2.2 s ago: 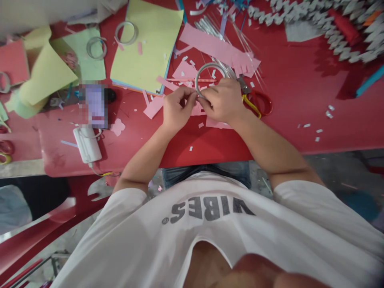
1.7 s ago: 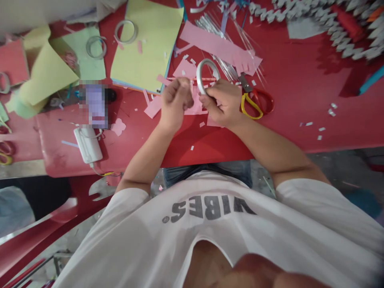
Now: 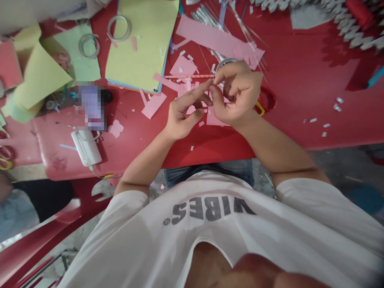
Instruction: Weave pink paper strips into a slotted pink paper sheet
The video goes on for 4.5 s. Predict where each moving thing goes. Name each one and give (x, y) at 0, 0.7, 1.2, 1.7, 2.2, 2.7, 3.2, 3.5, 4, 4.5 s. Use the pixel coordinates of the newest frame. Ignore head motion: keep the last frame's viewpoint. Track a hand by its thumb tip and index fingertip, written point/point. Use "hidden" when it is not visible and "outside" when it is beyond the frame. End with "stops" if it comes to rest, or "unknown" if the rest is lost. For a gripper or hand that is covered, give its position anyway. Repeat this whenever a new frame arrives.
small piece of white tape: (212, 81) (214, 77) (213, 75) (213, 77) (211, 77) (200, 74) (206, 79) (207, 80) (209, 82) (207, 75)
left hand: (206, 111)/(213, 84) (209, 108)/(216, 88) (208, 113)/(213, 79) (207, 112)/(212, 77) (204, 107)/(209, 78) (184, 95)/(200, 74) (192, 99)/(205, 82) (193, 100)/(206, 81) (199, 104)/(207, 81) (207, 115)/(205, 70)
right hand: (211, 92)/(220, 99) (217, 77)/(238, 74) (220, 77)/(239, 72) (218, 79)/(234, 72) (217, 82)/(236, 73) (246, 54)/(250, 30) (210, 83)/(207, 83) (210, 85)/(210, 84) (213, 88)/(213, 85) (211, 83)/(206, 79)

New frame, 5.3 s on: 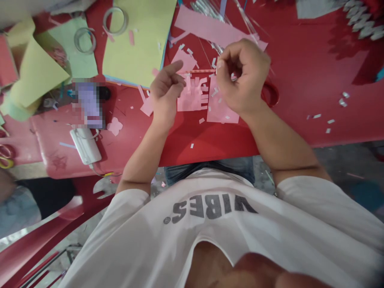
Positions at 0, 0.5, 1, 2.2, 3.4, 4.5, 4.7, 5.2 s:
woven pink paper sheet: (191, 94) (191, 92) (190, 87) (195, 81) (192, 87) (191, 88) (190, 89) (190, 93)
left hand: (181, 81)/(181, 65) (192, 93)/(179, 81) (195, 94)/(188, 74) (188, 84)/(174, 66) (184, 98)/(182, 87) (185, 101)/(178, 71) (187, 106)/(180, 73) (193, 107)/(185, 74)
right hand: (222, 64)/(220, 70) (220, 60)/(214, 62) (202, 92)/(209, 66) (215, 69)/(239, 41) (205, 105)/(211, 93) (197, 102)/(197, 89) (196, 102)/(198, 90) (198, 97)/(199, 94)

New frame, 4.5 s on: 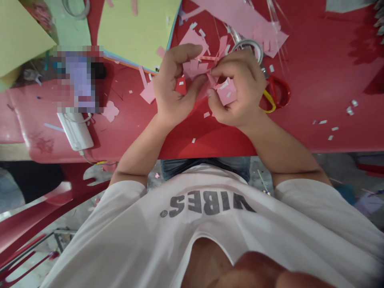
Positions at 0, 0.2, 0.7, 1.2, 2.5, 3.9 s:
woven pink paper sheet: (207, 74) (206, 75) (204, 80) (204, 79) (205, 83) (207, 80)
left hand: (199, 89)/(195, 50) (200, 95)/(197, 53) (205, 97)/(203, 56) (203, 101)/(205, 57) (205, 92)/(205, 56) (206, 72)/(194, 46)
right hand: (210, 91)/(211, 76) (209, 92)/(212, 79) (211, 87)/(212, 83) (214, 81)/(212, 82) (217, 82)/(215, 75) (217, 77)/(236, 33)

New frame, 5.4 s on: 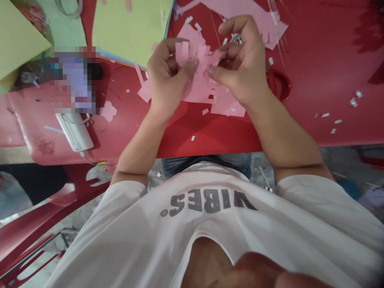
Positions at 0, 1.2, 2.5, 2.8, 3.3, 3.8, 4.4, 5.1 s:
woven pink paper sheet: (201, 72) (197, 67) (198, 64) (200, 58) (202, 59) (203, 71) (207, 80) (208, 80)
left hand: (197, 62)/(189, 47) (190, 64)/(180, 42) (198, 69)/(185, 32) (199, 66)/(182, 28) (202, 73)/(187, 35) (204, 69)/(199, 52) (199, 78)/(202, 51) (206, 76)/(200, 49)
right hand: (212, 77)/(224, 34) (215, 70)/(229, 33) (221, 58)/(242, 36) (231, 46)/(249, 28) (217, 72)/(229, 32) (221, 67)/(241, 13) (223, 60)/(236, 34) (224, 61)/(227, 35)

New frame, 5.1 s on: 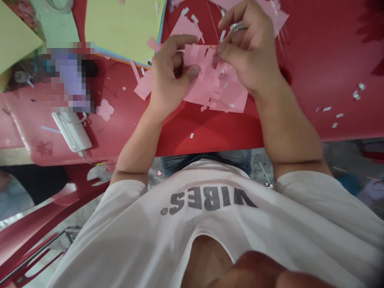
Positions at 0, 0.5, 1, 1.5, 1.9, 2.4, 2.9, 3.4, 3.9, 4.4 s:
woven pink paper sheet: (205, 75) (206, 59) (204, 50) (207, 54) (206, 53) (203, 34) (198, 33) (202, 33) (199, 29) (191, 20)
left hand: (203, 70)/(197, 42) (204, 73)/(199, 52) (202, 74)/(195, 50) (205, 78)/(200, 48) (204, 71)/(198, 43) (196, 55)/(193, 71) (190, 52)/(184, 73) (192, 54)/(186, 70) unknown
right hand: (221, 55)/(225, 26) (232, 46)/(245, 7) (237, 38)/(253, 4) (238, 41)/(255, 3) (237, 37)/outside (241, 15)/outside (242, 18)/outside (242, 36)/outside (241, 19)/(250, 2) (242, 28)/(252, 12)

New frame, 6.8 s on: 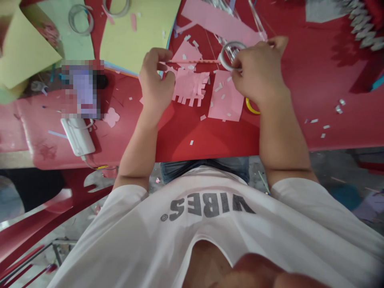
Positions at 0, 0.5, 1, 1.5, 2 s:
white tape roll: (233, 56) (219, 55) (227, 63) (229, 59) (229, 59)
woven pink paper sheet: (190, 86) (190, 86) (191, 85) (191, 73) (195, 62)
left hand: (175, 69)/(173, 59) (209, 94)/(211, 64) (183, 80)/(179, 70) (184, 76)/(174, 58) (180, 63)/(172, 79)
right hand: (231, 71)/(233, 72) (209, 82)/(210, 80) (216, 72)/(218, 70) (203, 77)/(206, 80) (217, 63)/(220, 71)

